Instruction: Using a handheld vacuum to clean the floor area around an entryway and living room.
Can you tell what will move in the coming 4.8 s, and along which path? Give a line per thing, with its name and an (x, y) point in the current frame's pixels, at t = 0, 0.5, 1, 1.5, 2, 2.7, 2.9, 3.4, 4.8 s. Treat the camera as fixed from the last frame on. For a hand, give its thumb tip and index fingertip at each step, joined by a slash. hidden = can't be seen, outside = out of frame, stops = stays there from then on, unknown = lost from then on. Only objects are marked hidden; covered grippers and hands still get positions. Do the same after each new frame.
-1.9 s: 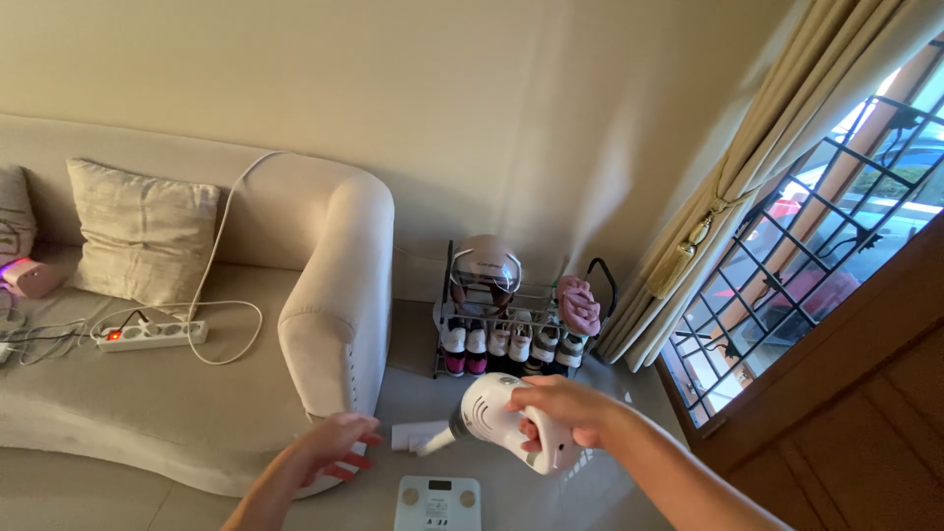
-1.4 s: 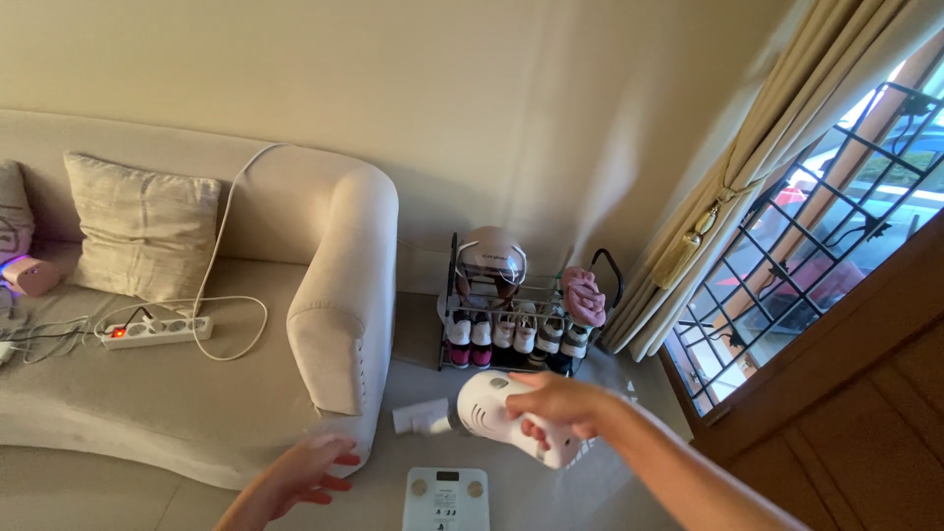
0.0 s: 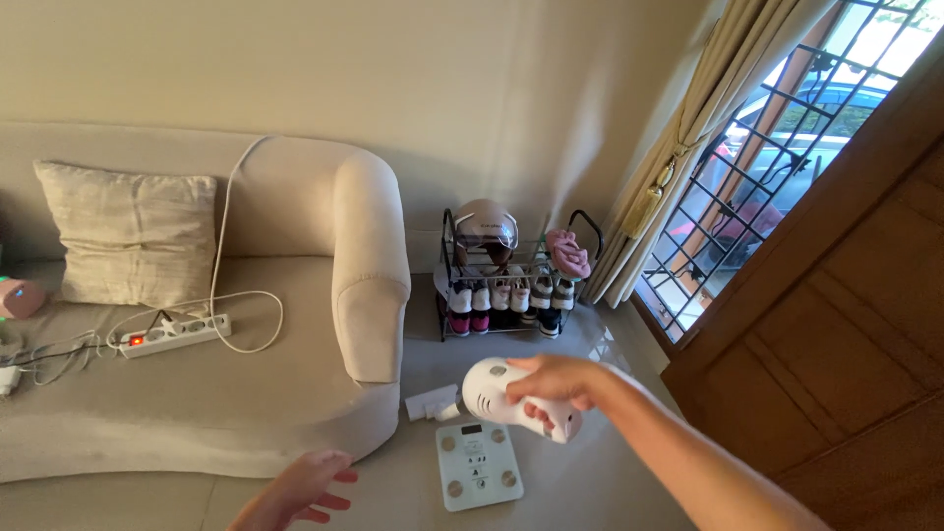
white handheld stick vacuum: (490, 389) (472, 361) (468, 324) (460, 359) (491, 442) (484, 432) (508, 436) (576, 471) (546, 380)
left hand: (345, 455)/(349, 460) (356, 430)/(360, 438) (359, 350)/(367, 357) (350, 380)/(362, 383) (357, 450)/(368, 449) (344, 467)/(356, 466) (356, 468)/(369, 467) (441, 486)/(452, 480) (428, 383)/(438, 386)
right hand: (510, 402)/(504, 365) (485, 377)/(488, 343) (480, 329)/(477, 319) (471, 371)/(484, 344) (516, 462)/(519, 405) (496, 458)/(499, 420) (521, 466)/(520, 427) (599, 484)/(581, 444) (566, 398)/(559, 368)

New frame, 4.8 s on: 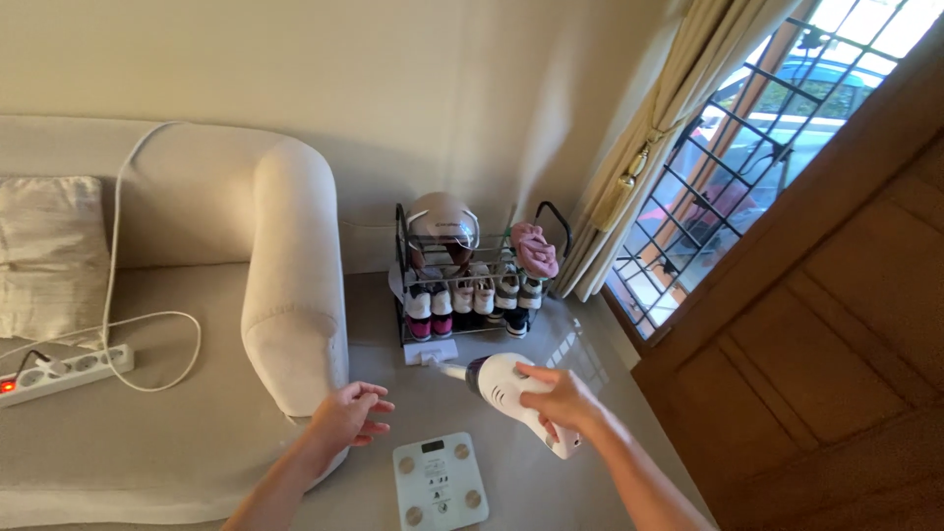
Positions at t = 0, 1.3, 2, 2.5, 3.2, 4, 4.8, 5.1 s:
white handheld stick vacuum: (503, 382) (605, 421) (595, 410) outside outside (659, 423) (620, 380) (685, 463)
left hand: (372, 395)/(385, 395) (451, 398)/(461, 401) (455, 385)/(464, 389) (496, 444)/(507, 448) (542, 499)/(549, 501) (526, 368)/(534, 375) (511, 343)/(517, 352) (557, 378)/(564, 387)
right hand: (525, 401)/(517, 367) (625, 450)/(613, 409) (620, 451)/(601, 406) outside outside (684, 467)/(667, 421) (636, 421)/(625, 382) (707, 517)/(693, 462)

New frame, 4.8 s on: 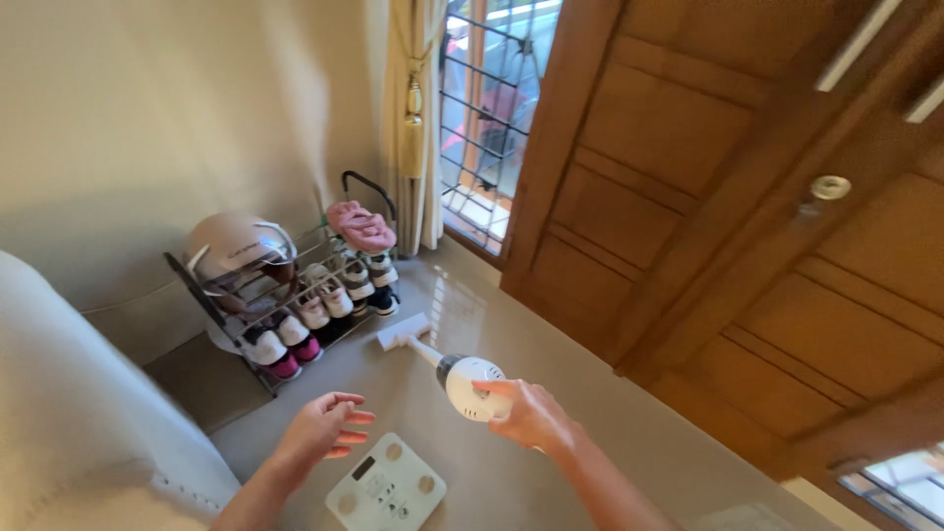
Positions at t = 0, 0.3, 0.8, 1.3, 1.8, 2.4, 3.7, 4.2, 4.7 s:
white handheld stick vacuum: (470, 386) (556, 451) outside (548, 406) (462, 312) (452, 310) (510, 334) (517, 294) (505, 303)
left hand: (347, 405)/(361, 406) (410, 421)/(423, 421) (558, 491)/(569, 494) (571, 404)/(581, 421) (480, 328)/(473, 335) (457, 330)/(436, 310) (498, 361)/(493, 345) (508, 307)/(504, 298) (503, 323)/(498, 312)
right hand: (501, 422)/(477, 384) (593, 497)/(562, 442) outside (573, 429)/(567, 416) (575, 336)/(574, 331) (619, 386)/(614, 378) (723, 443)/(714, 428) (687, 421)/(681, 411) (717, 400)/(716, 386)

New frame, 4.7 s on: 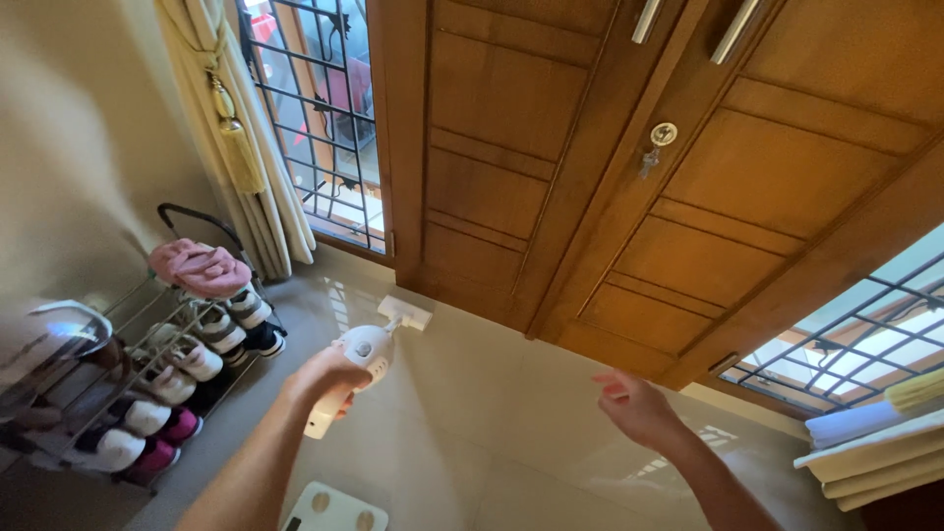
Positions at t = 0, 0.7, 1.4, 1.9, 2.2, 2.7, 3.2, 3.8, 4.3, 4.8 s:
white handheld stick vacuum: (363, 354) (321, 527) (373, 393) (393, 344) (409, 341) (389, 430) outside (434, 439) (475, 372) (478, 349)
left hand: (364, 381)/(358, 365) outside (369, 451)/(353, 408) (395, 380)/(369, 334) (402, 382)/(383, 349) (386, 473)/(379, 456) outside (430, 484)/(412, 472) (481, 405)/(456, 378) (492, 398)/(473, 386)
right hand: (600, 399)/(598, 380) (651, 507)/(638, 481) (639, 441)/(631, 422) (600, 438)/(598, 421) (608, 451)/(603, 432) (668, 515)/(655, 486) outside/(644, 523) (731, 521)/(715, 495) (706, 453)/(697, 437) (702, 439)/(693, 426)

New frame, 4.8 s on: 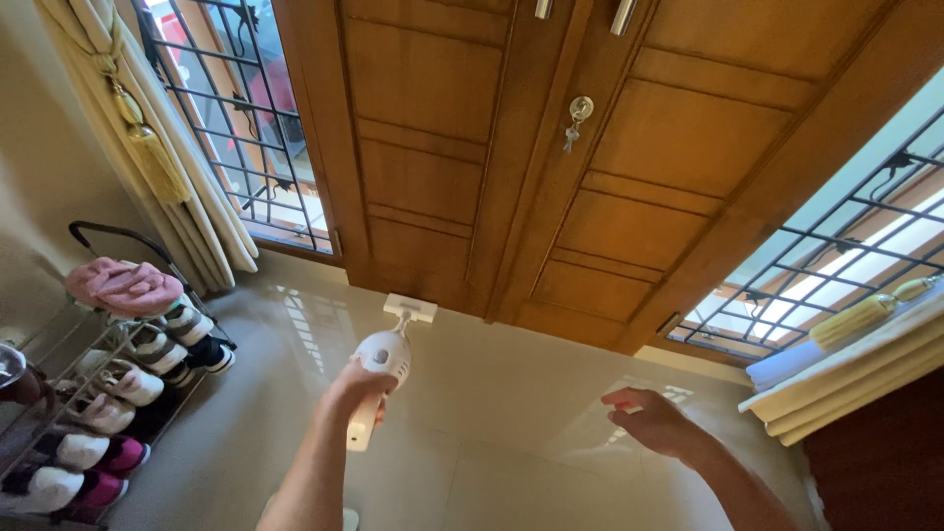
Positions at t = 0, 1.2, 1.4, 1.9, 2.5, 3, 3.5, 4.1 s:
white handheld stick vacuum: (382, 358) outside outside (419, 441) (443, 396) (418, 450) outside outside
left hand: (399, 409)/(382, 398) outside outside (410, 490)/(389, 432) (449, 432)/(422, 401) (424, 487)/(413, 473) outside outside
right hand: (611, 415)/(605, 403) outside outside (695, 478)/(682, 459) (681, 464)/(669, 450) (698, 497)/(686, 479) outside outside

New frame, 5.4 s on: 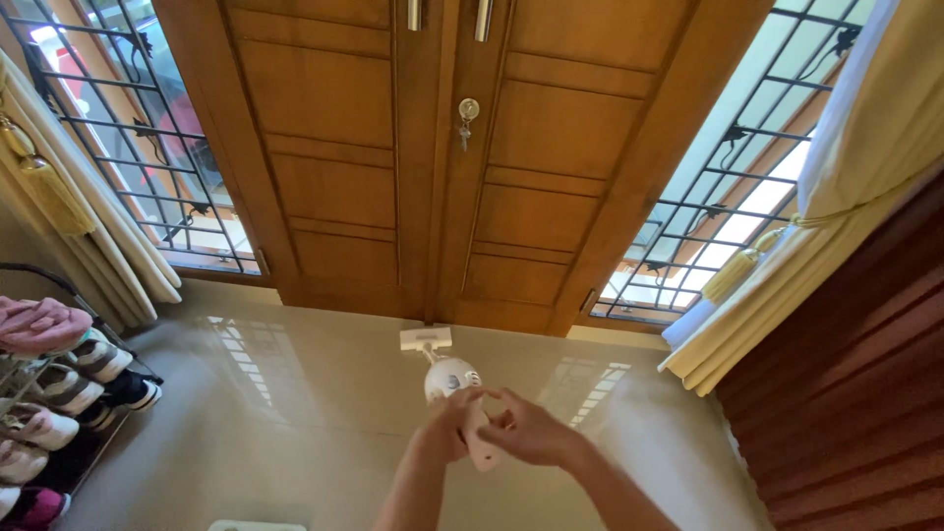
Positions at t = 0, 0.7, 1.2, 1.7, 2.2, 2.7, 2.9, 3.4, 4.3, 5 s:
white handheld stick vacuum: (451, 385) outside (552, 528) (517, 407) (480, 338) (484, 335) (497, 361) (553, 528) (507, 391) (503, 331)
left hand: (477, 390)/(466, 406) outside outside (370, 368)/(380, 376) (348, 311)/(360, 320) (335, 307)/(344, 314) (328, 327)/(336, 334) (410, 425)/(418, 429) (396, 362)/(404, 372) (416, 312)/(420, 322)
right hand: (482, 432)/(489, 391) outside outside/(584, 523) (535, 434)/(542, 389) (490, 354)/(503, 324) (493, 354)/(504, 322) (512, 384)/(514, 345) outside/(575, 488) (518, 405)/(524, 382) (513, 355)/(516, 335)

